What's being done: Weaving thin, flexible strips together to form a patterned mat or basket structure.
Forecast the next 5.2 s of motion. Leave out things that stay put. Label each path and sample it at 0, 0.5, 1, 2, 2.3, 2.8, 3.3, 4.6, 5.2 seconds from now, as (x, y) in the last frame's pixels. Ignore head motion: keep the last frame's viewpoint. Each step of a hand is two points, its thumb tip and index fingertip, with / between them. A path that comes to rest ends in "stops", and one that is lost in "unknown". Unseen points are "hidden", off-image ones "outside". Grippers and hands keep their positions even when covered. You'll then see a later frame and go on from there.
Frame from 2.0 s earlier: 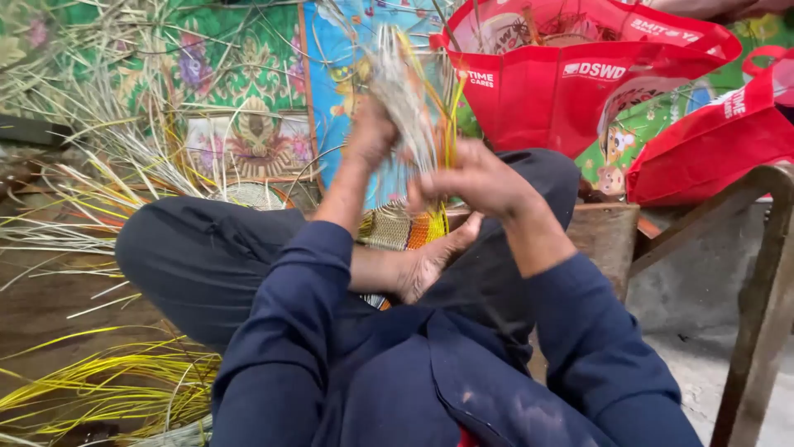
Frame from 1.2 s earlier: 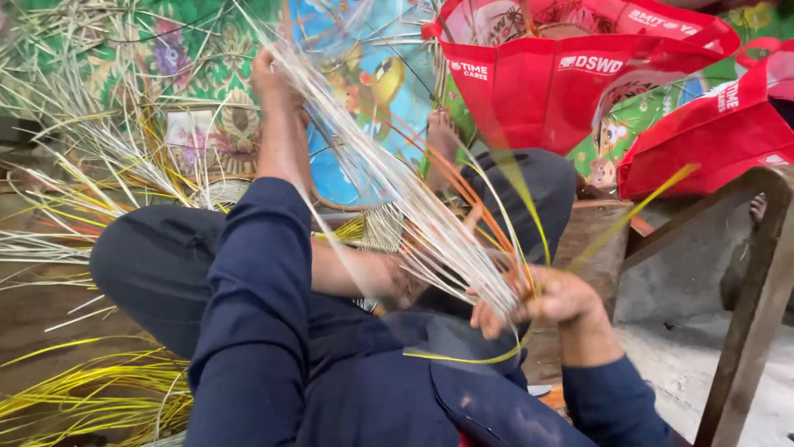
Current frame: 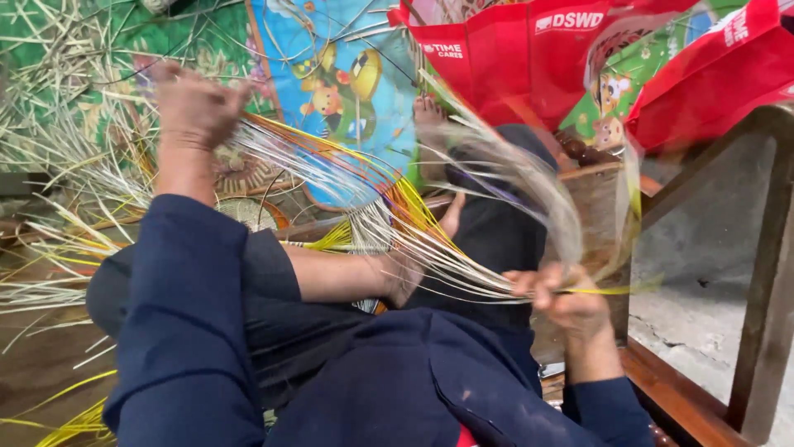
striped woven piece with long loose strips: (391, 226) (385, 224) (377, 213) (380, 214) (382, 212) (381, 196) (384, 207) stops
left hand: (249, 81)/(220, 113) (361, 142)/(369, 123) (405, 246)/(409, 222) (359, 186)/(358, 160) (440, 246)/(430, 209) (419, 214)/(421, 192) (406, 147)/(396, 146) (406, 156)/(393, 172) (414, 139)/(386, 165)
right hand: (559, 308)/(551, 287) (636, 280)/(642, 315) (396, 167)/(396, 167) (392, 160)/(387, 171) (443, 50)/(438, 57) (379, 161)/(378, 156) (393, 156)/(395, 165) (390, 175)/(389, 176) (399, 156)/(388, 162)

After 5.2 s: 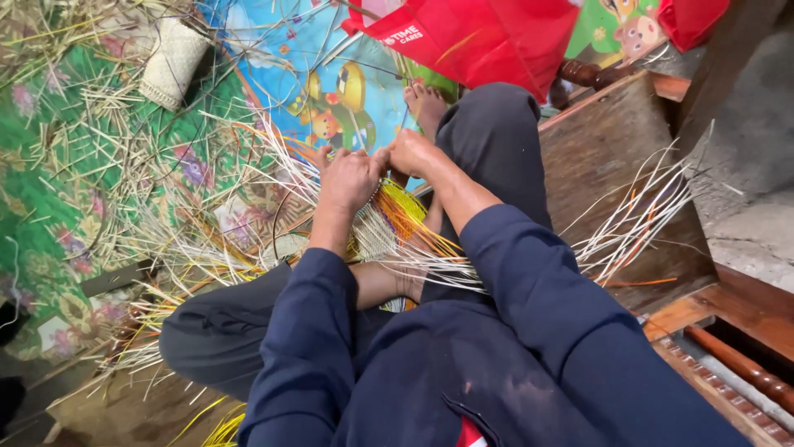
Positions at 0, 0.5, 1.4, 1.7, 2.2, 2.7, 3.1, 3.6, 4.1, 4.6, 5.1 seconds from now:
left hand: (384, 150)/(374, 181) (382, 173)/(371, 181) (378, 152)/(367, 166) (379, 183)/(370, 189) (385, 141)/(397, 136) (372, 154)/(357, 175) (371, 179)/(368, 186) (298, 211)/(290, 186) (371, 215)/(365, 225) (345, 238)/(353, 237) (347, 240)/(355, 236)
right hand: (391, 163)/(384, 173) (386, 177)/(384, 180) (377, 177)/(381, 178) (383, 175)/(379, 180) (369, 170)/(377, 168) (382, 173)/(384, 176) (382, 176)/(380, 181) (390, 188)/(389, 185) (386, 187)/(390, 185) (381, 192)/(368, 169) (383, 177)/(385, 178)

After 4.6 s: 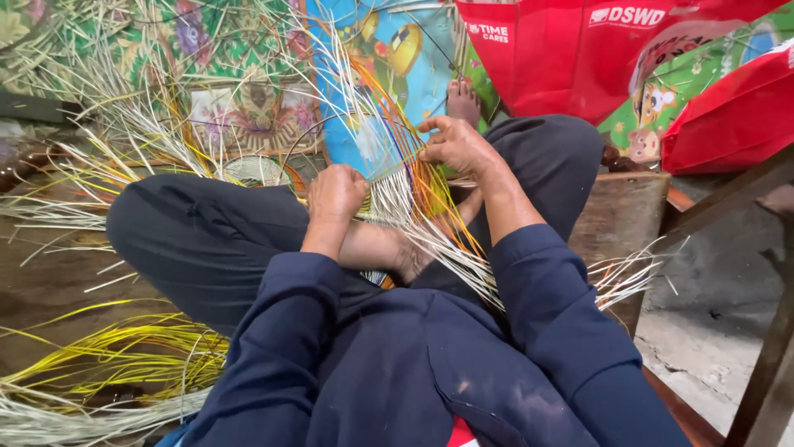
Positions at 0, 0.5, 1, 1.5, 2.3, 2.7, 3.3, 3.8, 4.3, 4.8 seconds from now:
striped woven piece with long loose strips: (404, 195) (405, 196) (406, 192) (412, 194) (400, 204) (402, 190) (386, 196) stops
left hand: (359, 184)/(365, 188) (361, 187)/(368, 187) (350, 183)/(356, 186) (154, 174)/(153, 166) (220, 169)/(215, 147) (367, 175)/(370, 176) (364, 181)/(357, 176) (366, 187)/(360, 183) (359, 172)/(358, 173) (367, 180)/(358, 173)
right hand: (422, 159)/(418, 132) (430, 147)/(428, 148) (430, 145)/(428, 147) (434, 145)/(434, 145) (441, 183)/(420, 159) (414, 102)/(409, 101) (390, 183)/(382, 180) (377, 172)/(382, 174) (374, 185)/(378, 184) (366, 164)/(373, 164)

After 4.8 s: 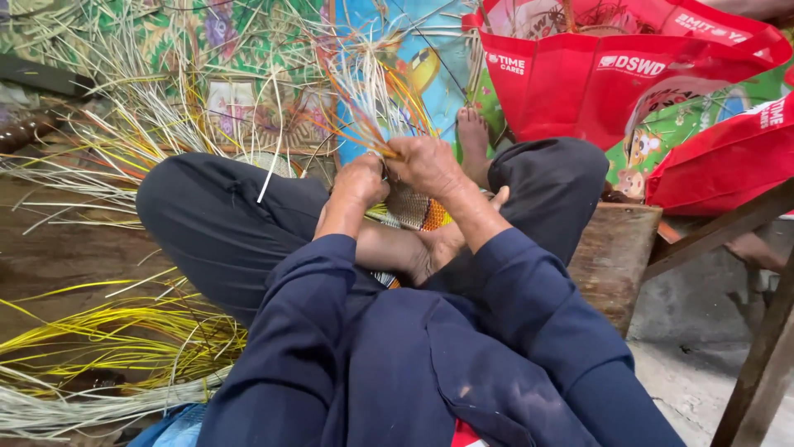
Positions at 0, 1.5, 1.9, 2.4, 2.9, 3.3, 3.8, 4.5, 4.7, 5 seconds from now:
left hand: (385, 181)/(375, 174) (388, 180)/(380, 180) (393, 180)/(377, 177) (395, 178)/(382, 177) (397, 175)/(382, 173) (393, 175)/(382, 177) (396, 175)/(386, 181) (401, 173)/(388, 181) (401, 181)/(394, 182) (399, 171)/(391, 178)
right hand: (395, 164)/(401, 165) (402, 168)/(409, 163) (411, 175)/(410, 172) (414, 174)/(422, 170) (412, 183)/(419, 177) (413, 179)/(418, 174) (410, 167)/(419, 155) (420, 179)/(423, 175) (407, 156)/(416, 153) (419, 179)/(420, 173)

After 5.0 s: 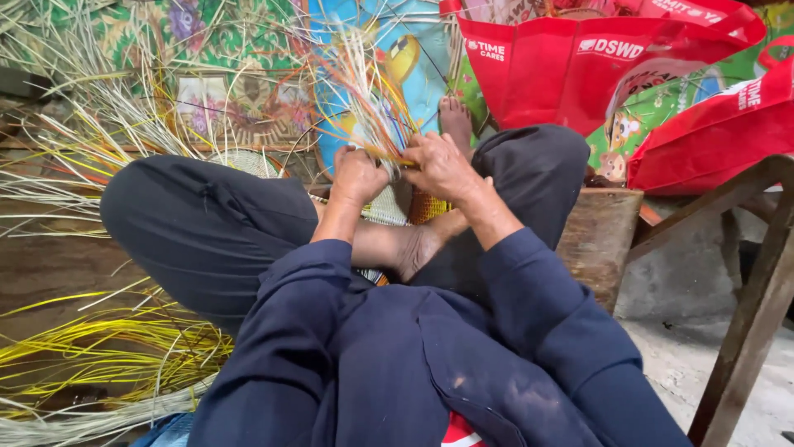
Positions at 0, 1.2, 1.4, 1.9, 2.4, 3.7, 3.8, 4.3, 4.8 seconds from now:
striped woven piece with long loose strips: (401, 195) (402, 195) (408, 197) (409, 196) (407, 195) (417, 198) stops
left hand: (386, 167)/(379, 174) (388, 169)/(385, 171) (392, 180)/(386, 177) (392, 175)/(389, 175) (397, 170)/(393, 177) (404, 180)/(400, 180) (407, 177)/(405, 176) (408, 176)/(405, 178) (410, 171)/(403, 178)
right hand: (406, 175)/(408, 168) (409, 177)/(409, 169) (407, 154)/(407, 150) (412, 152)/(412, 147) (419, 162)/(417, 154) (426, 153)/(421, 148) (426, 153)/(424, 150) (431, 152)/(429, 151) (437, 161)/(439, 159)

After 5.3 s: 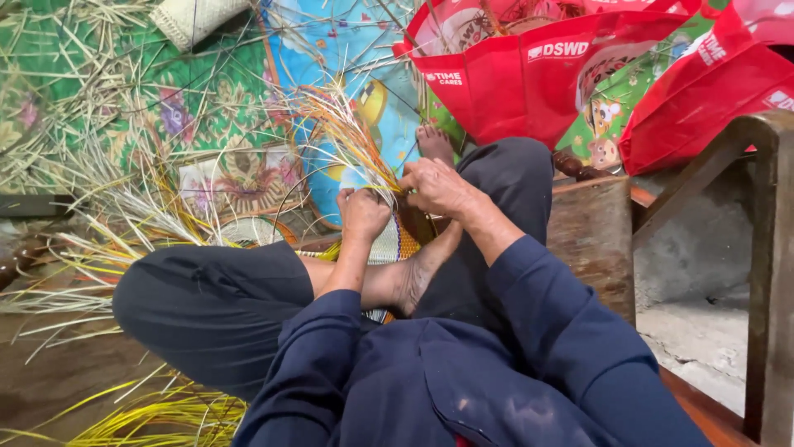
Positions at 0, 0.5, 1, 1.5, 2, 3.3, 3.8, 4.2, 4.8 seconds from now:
right hand: (407, 194)/(407, 195) (404, 188)/(401, 183) (397, 178)/(398, 176) (400, 182)/(405, 186) (403, 181)/(407, 182) (398, 183)/(396, 181) (400, 181)/(395, 178) (401, 182)/(395, 176) (414, 202)/(408, 195)

